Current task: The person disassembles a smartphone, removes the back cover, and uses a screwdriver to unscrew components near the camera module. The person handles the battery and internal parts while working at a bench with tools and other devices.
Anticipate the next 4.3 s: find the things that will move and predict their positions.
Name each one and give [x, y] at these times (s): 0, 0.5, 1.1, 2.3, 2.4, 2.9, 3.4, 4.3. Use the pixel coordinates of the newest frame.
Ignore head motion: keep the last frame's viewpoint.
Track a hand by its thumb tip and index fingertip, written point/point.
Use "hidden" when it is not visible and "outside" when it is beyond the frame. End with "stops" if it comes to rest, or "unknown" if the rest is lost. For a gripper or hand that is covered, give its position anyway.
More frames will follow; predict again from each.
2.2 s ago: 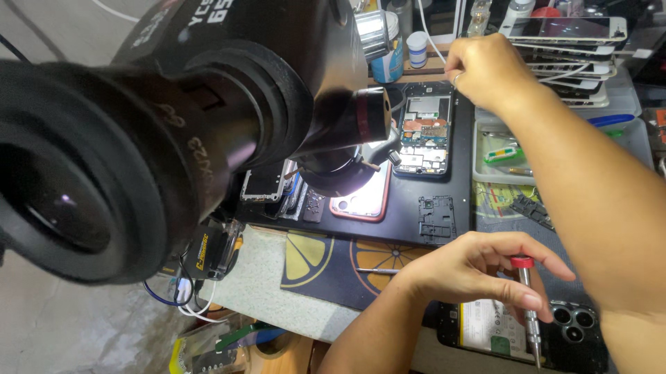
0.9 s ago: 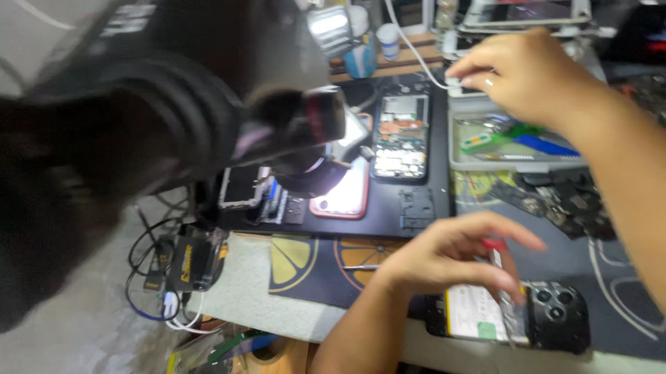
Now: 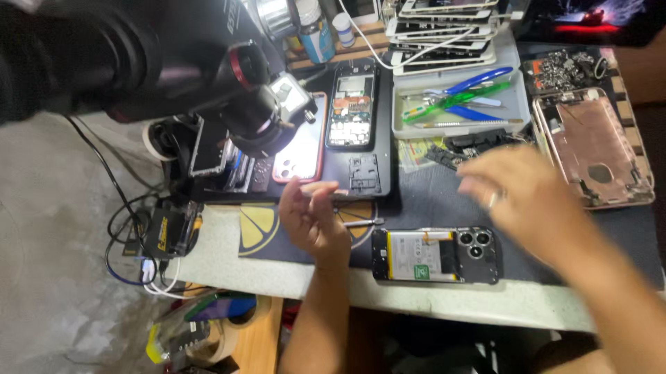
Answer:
red-capped precision screwdriver: [328, 194] [336, 195] [347, 197] [353, 199] stops
bunch of green toothbrush and blue cutters: [458, 100] [451, 93] [469, 49] [454, 87] [454, 87] [454, 87] [453, 93] [469, 53]
slim metal craft knife: [470, 123] [470, 123] [470, 123] [443, 126] [443, 122] [445, 122] [448, 115] [455, 103]
left hand: [321, 190]/[296, 178] [327, 196]/[312, 178] [335, 193]/[324, 175] [344, 192]/[329, 173] [344, 191]/[331, 172] stops
right hand: [469, 193]/[470, 175] [455, 109]/[450, 82] [463, 74]/[451, 47] [445, 136]/[468, 121] [443, 135]/[465, 118] [469, 111]/[466, 110] [459, 122]/[456, 79] [467, 80]/[467, 53]

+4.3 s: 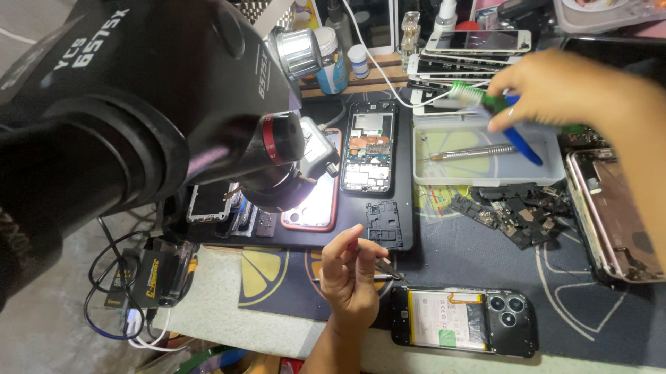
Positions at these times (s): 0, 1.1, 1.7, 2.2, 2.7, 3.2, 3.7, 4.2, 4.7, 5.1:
red-capped precision screwdriver: [377, 261] [377, 263] [368, 258] [374, 265] [381, 271] [376, 268] [358, 312] [373, 321] [386, 320] [412, 320]
bunch of green toothbrush and blue cutters: [499, 107] [479, 153] stops
left hand: [369, 250]/[357, 228] [368, 254]/[354, 233] [355, 248]/[333, 239] [361, 252]/[342, 242] [370, 263]/[346, 253] [366, 259]/[343, 248] [353, 317]/[326, 306] [378, 319]/[361, 322] [389, 316]/[375, 321] [417, 314]/[409, 321]
right hand: [495, 134]/[494, 104] [478, 130]/[464, 111] [449, 347]/[434, 325] [457, 341]/[454, 339] [520, 248]/[525, 233] [531, 234]/[533, 223] [462, 286]/[471, 268] [434, 353]/[421, 289] [435, 354]/[424, 291] [450, 355]/[442, 290]

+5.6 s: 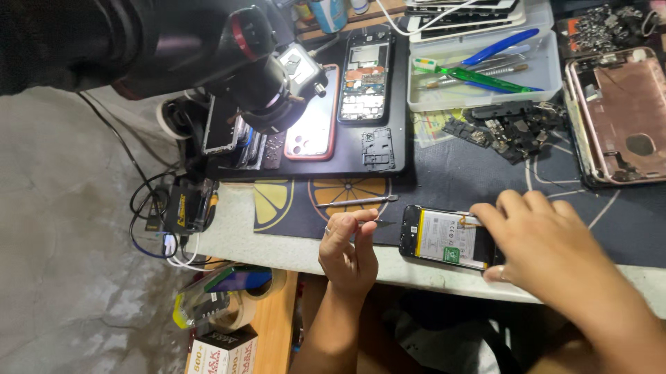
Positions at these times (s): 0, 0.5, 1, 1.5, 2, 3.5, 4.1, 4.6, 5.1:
red-capped precision screwdriver: [369, 222] [361, 225] [402, 219] [418, 204] [420, 202] [445, 197] [434, 197] stops
black smartphone with exposed battery: [461, 239] [403, 226] [410, 227] [407, 226] [408, 226] stops
left hand: [368, 223]/[346, 216] [357, 231]/[331, 223] [405, 223]/[385, 219] [423, 203]/[408, 202] [425, 199]/[416, 194] [435, 200]/[441, 187] [444, 202]/[435, 184] [438, 195]/[432, 181] [432, 198]/[429, 183]
right hand: [493, 281]/[481, 212] [425, 261]/[413, 196] [461, 239]/[461, 203] [458, 239]/[456, 204] [457, 240]/[455, 204] [443, 217]/[452, 213] [446, 216]/[444, 214] stops

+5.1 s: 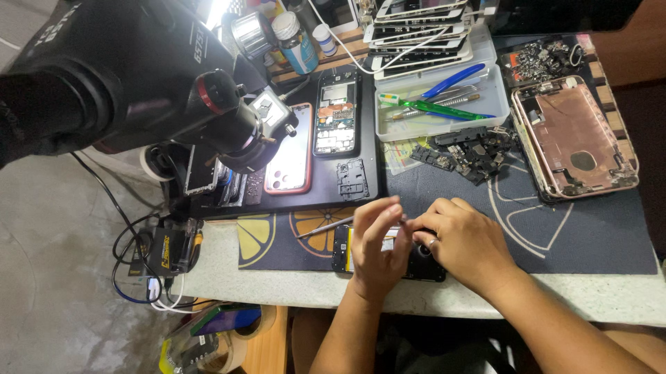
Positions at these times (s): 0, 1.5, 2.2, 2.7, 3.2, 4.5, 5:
red-capped precision screwdriver: [401, 215] [386, 219] [337, 230] [288, 235] [296, 230] [413, 219] [424, 219]
left hand: [403, 219]/[396, 206] [396, 217]/[372, 204] [328, 230]/[282, 230] [277, 234]/[247, 234] [288, 232]/[252, 229] [418, 225]/[414, 213] [423, 228]/[424, 214]
right hand: [418, 237]/[419, 232] [415, 237]/[419, 227] [407, 230]/[411, 228] [340, 238]/[342, 233] [389, 221]/[391, 211] [429, 238]/[431, 227] [433, 237]/[438, 229]

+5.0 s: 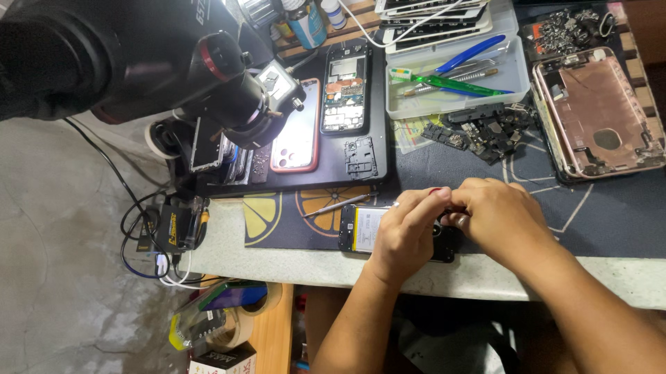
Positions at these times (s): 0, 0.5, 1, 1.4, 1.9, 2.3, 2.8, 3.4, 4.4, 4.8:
red-capped precision screwdriver: [440, 197] [449, 200] [433, 205] [440, 197] [436, 200] [433, 198] [417, 198] [427, 199] [427, 196] [416, 198]
left hand: [439, 207]/[442, 191] [444, 205]/[440, 188] [441, 202]/[432, 192] [435, 196]/[433, 183] [440, 201]/[435, 186] [432, 207]/[429, 188] [429, 199]/[408, 184] [435, 199]/[422, 186] [438, 199]/[426, 181] [429, 201]/[402, 186]

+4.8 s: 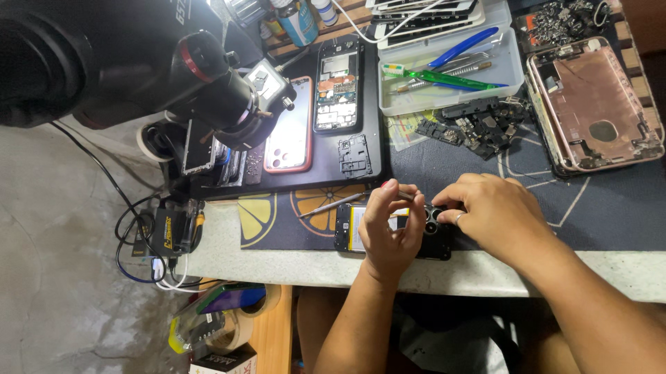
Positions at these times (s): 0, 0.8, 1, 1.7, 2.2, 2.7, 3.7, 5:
red-capped precision screwdriver: [407, 194] [288, 220] [291, 215] [425, 204] [433, 201] [444, 201] [440, 200] [459, 201]
left hand: [420, 197]/[392, 182] [285, 219]/[239, 224] [287, 216]/[243, 219] [436, 208]/[419, 196] [438, 206]/[430, 195] [445, 208]/[441, 190] [444, 207]/[440, 189] [455, 209]/[456, 190]
right hand: [439, 217]/[439, 202] [347, 211]/[352, 206] [344, 211]/[349, 206] [450, 219]/[453, 202] [445, 218]/[451, 205] [447, 219]/[454, 206] [447, 217]/[454, 206] [455, 214]/[455, 201]

